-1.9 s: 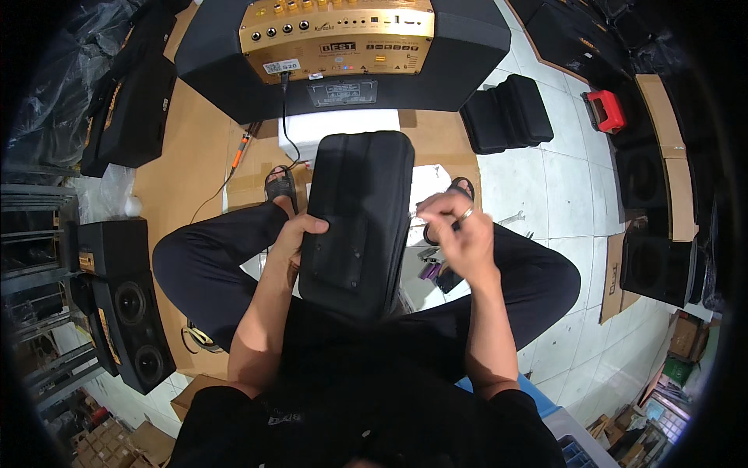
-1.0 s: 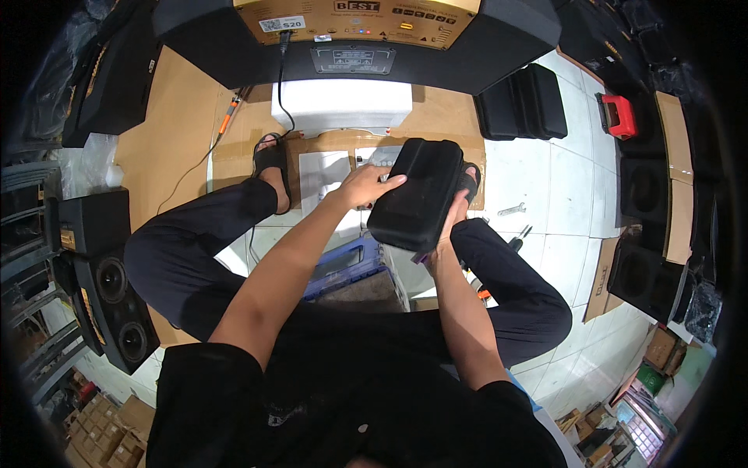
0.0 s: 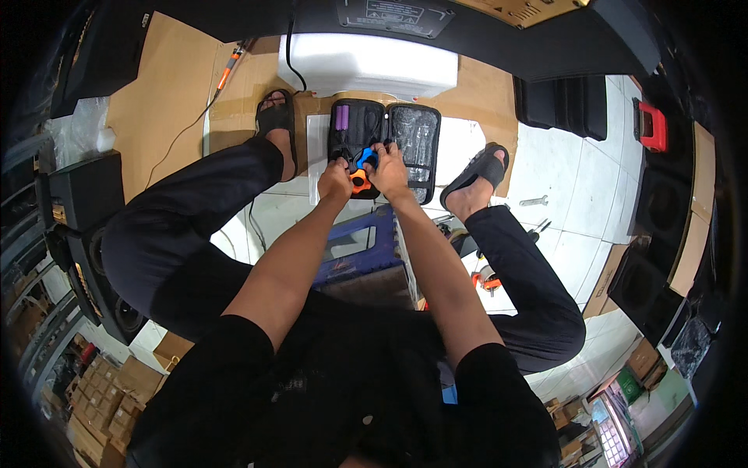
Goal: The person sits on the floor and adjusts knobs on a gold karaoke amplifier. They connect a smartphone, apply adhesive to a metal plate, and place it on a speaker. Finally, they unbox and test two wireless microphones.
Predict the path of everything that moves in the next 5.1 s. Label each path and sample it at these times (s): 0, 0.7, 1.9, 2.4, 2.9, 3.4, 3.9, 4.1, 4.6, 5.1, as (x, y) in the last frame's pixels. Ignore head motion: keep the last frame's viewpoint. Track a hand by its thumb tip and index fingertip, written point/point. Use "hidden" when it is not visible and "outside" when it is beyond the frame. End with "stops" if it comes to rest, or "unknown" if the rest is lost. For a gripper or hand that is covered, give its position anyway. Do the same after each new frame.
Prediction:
black wireless microphone: (422, 150) (422, 150) (421, 153) (414, 237) (513, 203) (459, 188) (543, 189) (490, 192) (364, 189) (298, 192)
bubble wrap sleeve: (422, 150) (422, 150) (421, 156) (413, 241) (533, 195) (435, 191) (340, 144) (358, 139) (347, 136) (347, 136)
black microphone battery cover: hidden hidden hidden hidden hidden (501, 151) (571, 178) (519, 167) (396, 147) (355, 148)
blue microphone ring: (367, 159) (368, 184) (363, 177) stops
orange microphone ring: (359, 180) (352, 175) (343, 177) stops
left hand: (348, 172)/(342, 163) (342, 162)/(339, 145) (386, 188)/(414, 156) (394, 196)/(418, 148) (467, 245)/(471, 231) (427, 218)/(424, 170) (353, 174)/(333, 169) (371, 192)/(336, 167) (405, 196)/(385, 159) (339, 222)/(332, 139)
right hand: (374, 161)/(376, 147) (373, 184)/(375, 175) (407, 197)/(421, 191) (429, 272)/(430, 265) (604, 203)/(582, 165) (523, 160)/(498, 144) (579, 164)/(572, 160) (524, 151)/(515, 149) (434, 78)/(401, 111) (402, 138)/(394, 110)

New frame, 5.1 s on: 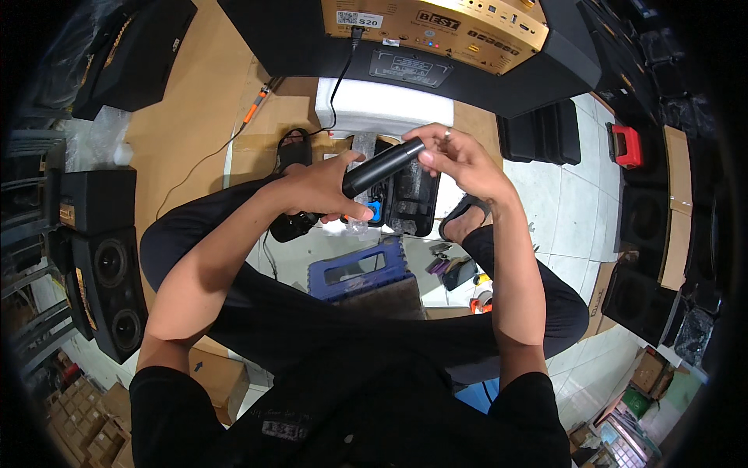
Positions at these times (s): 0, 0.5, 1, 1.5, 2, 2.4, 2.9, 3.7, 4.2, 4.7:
black wireless microphone: (345, 191) (322, 194) (375, 190) (420, 206) (422, 201) (428, 202) (425, 194) (361, 189) (369, 191) (369, 191)
black wireless microphone: (408, 193) (408, 193) (408, 193) (408, 193) (408, 193) (408, 193) (408, 193) (408, 193) (409, 192) (418, 233)
bubble wrap sleeve: (408, 193) (408, 193) (408, 193) (408, 193) (408, 193) (408, 193) (408, 193) (408, 193) (410, 191) (419, 234)
black microphone battery cover: (385, 165) (388, 156) (424, 196) hidden hidden hidden hidden hidden hidden hidden
purple battery: hidden hidden hidden hidden hidden (462, 168) (445, 166) (360, 157) hidden hidden
purple battery: hidden hidden hidden hidden hidden (495, 179) (488, 169) (421, 181) hidden hidden
left hand: (371, 222)/(360, 163) (349, 215)/(335, 190) (386, 184)/(371, 193) (419, 194)/(413, 206) (431, 200)/(418, 199) (441, 202)/(423, 199) (440, 174)/(422, 189) (369, 169)/(352, 169) (383, 211)/(376, 222) (394, 204)/(395, 213)
right hand: (420, 156)/(413, 138) (401, 150)/(397, 145) (415, 202)/(421, 201) (428, 265)/(450, 265) (440, 272)/(439, 266) (468, 167)/(480, 159) (465, 152)/(462, 157) (416, 179)/(416, 170) (405, 228)/(409, 227) (423, 271)/(425, 272)

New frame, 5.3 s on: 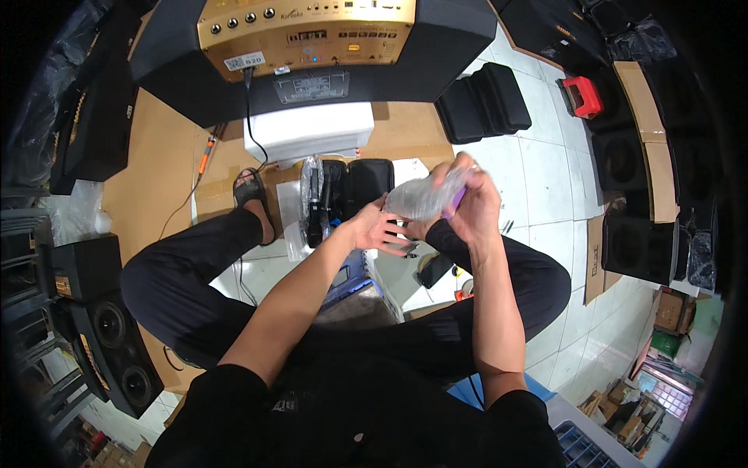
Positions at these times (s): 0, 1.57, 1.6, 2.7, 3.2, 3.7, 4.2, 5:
black wireless microphone: (423, 197) (424, 154) (427, 156) (404, 184) (290, 231) (278, 223) (263, 211) (267, 185)
bubble wrap sleeve: (425, 195) (406, 166) (406, 166) (359, 206) stops
black microphone battery cover: hidden (446, 123) (455, 127) (413, 151) (346, 189) (350, 183) (363, 206) (362, 212)
purple battery: (455, 200) hidden hidden hidden (429, 167) (420, 172) hidden hidden
left hand: (390, 203)/(399, 216) (365, 158)/(393, 172) (367, 159)/(394, 175) (413, 213)/(404, 194) (328, 231)/(308, 230) (323, 244)/(300, 243) (308, 237)/(280, 231) (336, 203)/(311, 196)
right hand: (466, 175)/(461, 182) (413, 150)/(431, 122) (422, 146)/(435, 125) (408, 135)/(416, 142) (396, 151)/(394, 160) (392, 176)/(388, 156) (363, 183)/(373, 182) (358, 67)/(369, 93)

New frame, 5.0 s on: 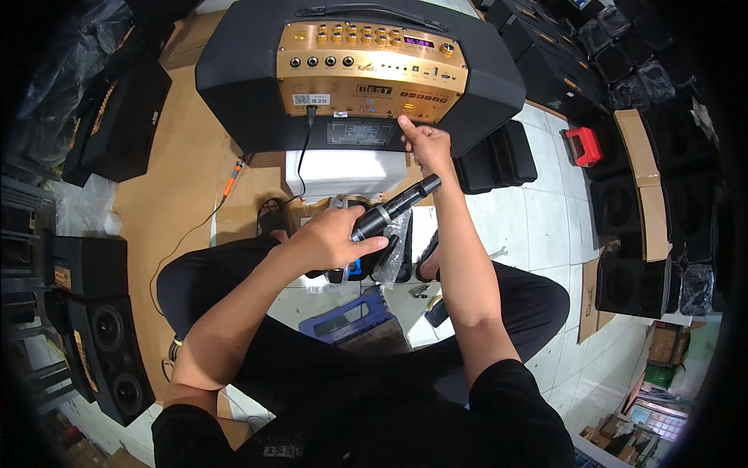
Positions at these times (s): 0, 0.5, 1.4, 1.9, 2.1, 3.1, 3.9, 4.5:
black wireless microphone: (368, 226) (375, 210) (363, 190) (364, 199) (360, 171) (394, 173) (375, 144) (397, 130)
purple battery: hidden hidden (411, 162) (379, 171) (378, 141) hidden hidden hidden
left hand: (385, 243)/(357, 235) (381, 230)/(365, 209) (381, 191)/(365, 184) (375, 184)/(357, 182) (377, 167)/(358, 169) (369, 134)/(360, 73) (361, 89)/(361, 77) (383, 101)/(405, 101)
right hand: (402, 120)/(408, 144) (418, 133)/(428, 146) (417, 148)/(431, 140) (386, 140)/(401, 141) (395, 120)/(410, 117) (390, 173)/(385, 156) (387, 168)/(375, 127) (402, 142)/(394, 110)

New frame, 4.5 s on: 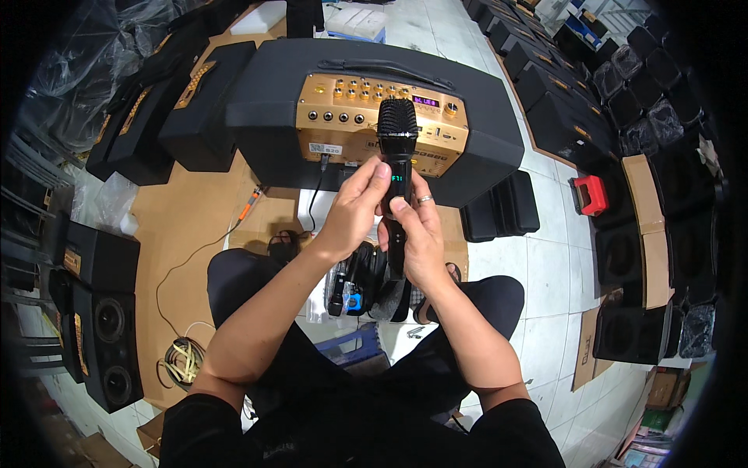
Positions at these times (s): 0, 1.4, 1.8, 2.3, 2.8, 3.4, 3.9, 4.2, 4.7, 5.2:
black wireless microphone: (339, 285) (316, 255) (356, 232) (361, 191) (368, 172) (363, 155) (364, 156) (366, 158) (390, 173) (386, 306)
black wireless microphone: (396, 187) (479, 295) (461, 327) (430, 296) (453, 280) (458, 282) (455, 276) (453, 277) (481, 150) (472, 145)
purple battery: hidden hidden (455, 240) (423, 213) (449, 202) (455, 206) (452, 201) (451, 202) hidden hidden
left hand: (385, 162)/(406, 161) (319, 264)/(303, 257) (328, 233)/(339, 189) (340, 136)/(370, 147) (370, 163)/(381, 139) (365, 156)/(367, 120) (368, 166)/(365, 112) (369, 171)/(367, 112) (358, 142)/(409, 155) (412, 323)/(431, 306)
right hand: (398, 199)/(397, 168) (450, 305)/(453, 264) (400, 348)/(436, 335) (379, 310)/(392, 294) (397, 303)/(417, 270) (404, 307)/(427, 272) (398, 303)/(427, 267) (395, 306)/(420, 262) (500, 109)/(486, 118) (481, 102)/(468, 110)

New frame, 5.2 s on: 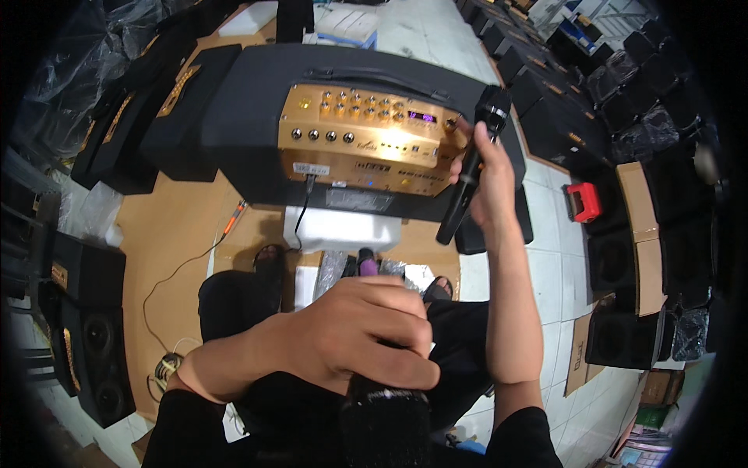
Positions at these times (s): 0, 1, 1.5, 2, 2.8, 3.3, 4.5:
black wireless microphone: (380, 374) (368, 351) (375, 344) (377, 344) (377, 345) (379, 340) (360, 224)
black wireless microphone: (472, 166) (502, 187) (500, 189) (500, 189) (501, 188) (501, 186) (459, 342)
purple battery: (368, 269) (351, 250) (357, 248) (359, 247) (360, 247) (362, 245) hidden
left hand: (408, 385)/(428, 372) (411, 405)/(409, 370) (415, 380)/(417, 366) (418, 392)/(416, 364) (418, 399)/(416, 364) (418, 398)/(418, 361) (373, 218)/(368, 187)
right hand: (485, 120)/(469, 127) (519, 152)/(502, 152) (515, 159)/(502, 152) (513, 160)/(502, 153) (512, 160)/(499, 150) (511, 160)/(501, 149) (417, 357)/(440, 347)

